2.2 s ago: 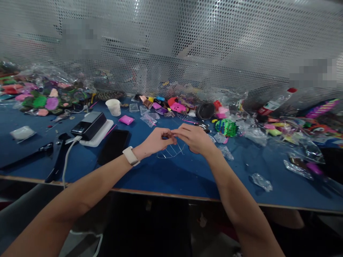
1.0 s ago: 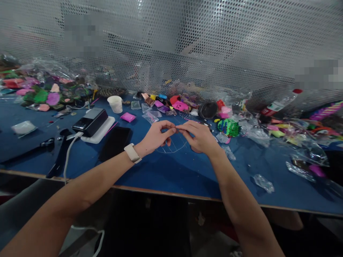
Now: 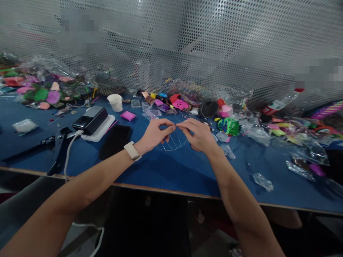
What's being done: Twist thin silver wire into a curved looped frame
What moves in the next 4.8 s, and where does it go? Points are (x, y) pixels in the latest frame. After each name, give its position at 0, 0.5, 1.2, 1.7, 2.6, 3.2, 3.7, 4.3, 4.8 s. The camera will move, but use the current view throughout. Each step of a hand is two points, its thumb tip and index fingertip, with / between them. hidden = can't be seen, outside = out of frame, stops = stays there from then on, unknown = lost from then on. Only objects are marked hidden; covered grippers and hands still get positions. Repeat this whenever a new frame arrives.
leaf-shaped silver wire frame: (174, 140) (175, 141) (174, 141) (174, 143) (174, 146) (175, 147) (175, 147) (175, 146) (174, 143)
left hand: (177, 127)/(176, 129) (182, 129)/(176, 133) (179, 129)/(175, 134) (179, 131)/(175, 136) (180, 137)/(174, 141) (178, 138)/(175, 141) (179, 138)/(173, 141) (181, 135)/(177, 139) (179, 134)/(173, 138)
right hand: (180, 128)/(174, 127) (179, 129)/(175, 129) (179, 129)/(174, 129) (180, 128)/(173, 128) (180, 133)/(176, 135) (179, 129)/(182, 135) (178, 128)/(180, 134) (181, 131)/(175, 133) (179, 127)/(173, 129)

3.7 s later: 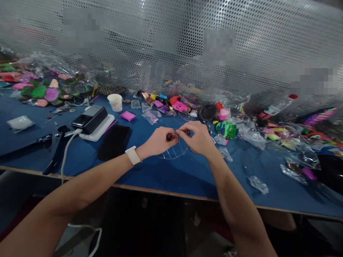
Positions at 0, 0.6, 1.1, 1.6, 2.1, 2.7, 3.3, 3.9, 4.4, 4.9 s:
leaf-shaped silver wire frame: (174, 148) (174, 147) (173, 144) (173, 140) (174, 138) (176, 135) (168, 127) (171, 130) (176, 130) (177, 133)
left hand: (178, 140)/(173, 143) (181, 137)/(177, 141) (178, 136)/(173, 140) (175, 136)/(171, 139) (175, 132)/(170, 139) (175, 134)/(170, 140) (171, 116)/(168, 122) (167, 108)/(168, 119) (173, 117)/(171, 119) (174, 128)/(176, 123)
right hand: (177, 130)/(179, 136) (180, 132)/(175, 135) (178, 129)/(173, 130) (177, 128)/(175, 130) (177, 128)/(175, 130) (179, 131)/(177, 133) (179, 125)/(180, 114) (185, 120)/(183, 114) (188, 117)/(185, 113) (179, 123)/(183, 116)

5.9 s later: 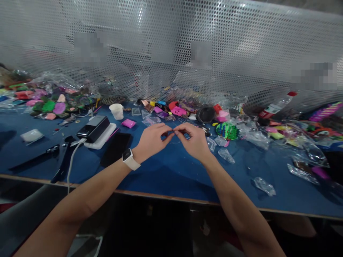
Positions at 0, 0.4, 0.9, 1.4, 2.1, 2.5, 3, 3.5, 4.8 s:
left hand: (172, 133)/(173, 134) (172, 133)/(171, 136) (172, 134)/(170, 138) (172, 135)/(171, 137) (173, 136)/(170, 139) (170, 136)/(167, 140) (171, 135)/(168, 140) (169, 134)/(172, 142) (172, 134)/(169, 137)
right hand: (175, 130)/(174, 132) (174, 132)/(174, 130) (173, 133)/(176, 132) (175, 132)/(174, 132) (174, 134)/(171, 135) (174, 134)/(170, 135) (173, 134)/(172, 136) (175, 136)/(175, 139) (175, 131)/(174, 133)

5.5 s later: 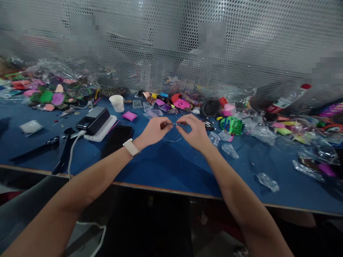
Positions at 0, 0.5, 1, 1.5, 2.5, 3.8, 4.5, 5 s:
leaf-shaped silver wire frame: (174, 133) (174, 131) (173, 134) (175, 137) (181, 121) (182, 116) (176, 112) (177, 111)
left hand: (173, 125)/(171, 130) (174, 126)/(175, 128) (177, 125)/(175, 128) (178, 128)/(174, 131) (173, 124)/(170, 126) (177, 123)/(174, 125) stops

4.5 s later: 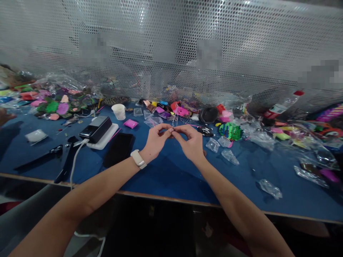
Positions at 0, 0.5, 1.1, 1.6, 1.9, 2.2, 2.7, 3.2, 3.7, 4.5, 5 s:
leaf-shaped silver wire frame: (175, 120) (176, 119) (179, 118) (170, 118) (173, 122) (177, 127) (175, 134) (175, 138) (176, 135) (176, 138) (175, 142)
left hand: (174, 129)/(172, 129) (175, 130)/(173, 130) (174, 129)/(173, 130) (174, 128)/(172, 129) (174, 128)/(171, 129) (175, 128)/(172, 131) (172, 133)/(173, 133) (171, 132)/(173, 132) (173, 131)/(173, 132) (173, 132)/(176, 134) (173, 135)/(175, 138)
right hand: (173, 132)/(173, 131) (173, 131)/(173, 129) (172, 131)/(172, 132) (173, 132)/(172, 127) (174, 133)/(172, 129) (178, 131)/(175, 126) (176, 133)/(174, 134) (176, 132)/(174, 131) (177, 132)/(173, 130) (178, 133)/(178, 137) (177, 137)/(176, 136)

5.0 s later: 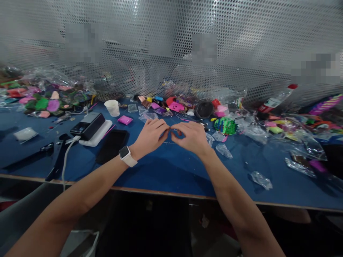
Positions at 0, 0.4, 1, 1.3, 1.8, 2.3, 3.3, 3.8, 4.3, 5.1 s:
leaf-shaped silver wire frame: (169, 136) (169, 139) (175, 140) (177, 137) (178, 140) (168, 135) (185, 123) (182, 103) (184, 100) (169, 123)
left hand: (167, 130)/(169, 132) (167, 127)/(165, 132) (155, 113)/(161, 132) (164, 137)/(160, 140) (163, 138)/(162, 140) (162, 139)/(162, 140) (160, 137)/(163, 141) (162, 139)/(164, 141) (163, 139)/(164, 141) (160, 121)/(161, 116)
right hand: (172, 132)/(171, 131) (171, 130)/(172, 131) (181, 130)/(180, 128) (183, 125)/(182, 125) (183, 130)/(182, 128) (171, 134)/(171, 135) (194, 129)/(193, 128) (192, 104)/(188, 102) (193, 100)/(190, 98) (176, 126)/(178, 125)

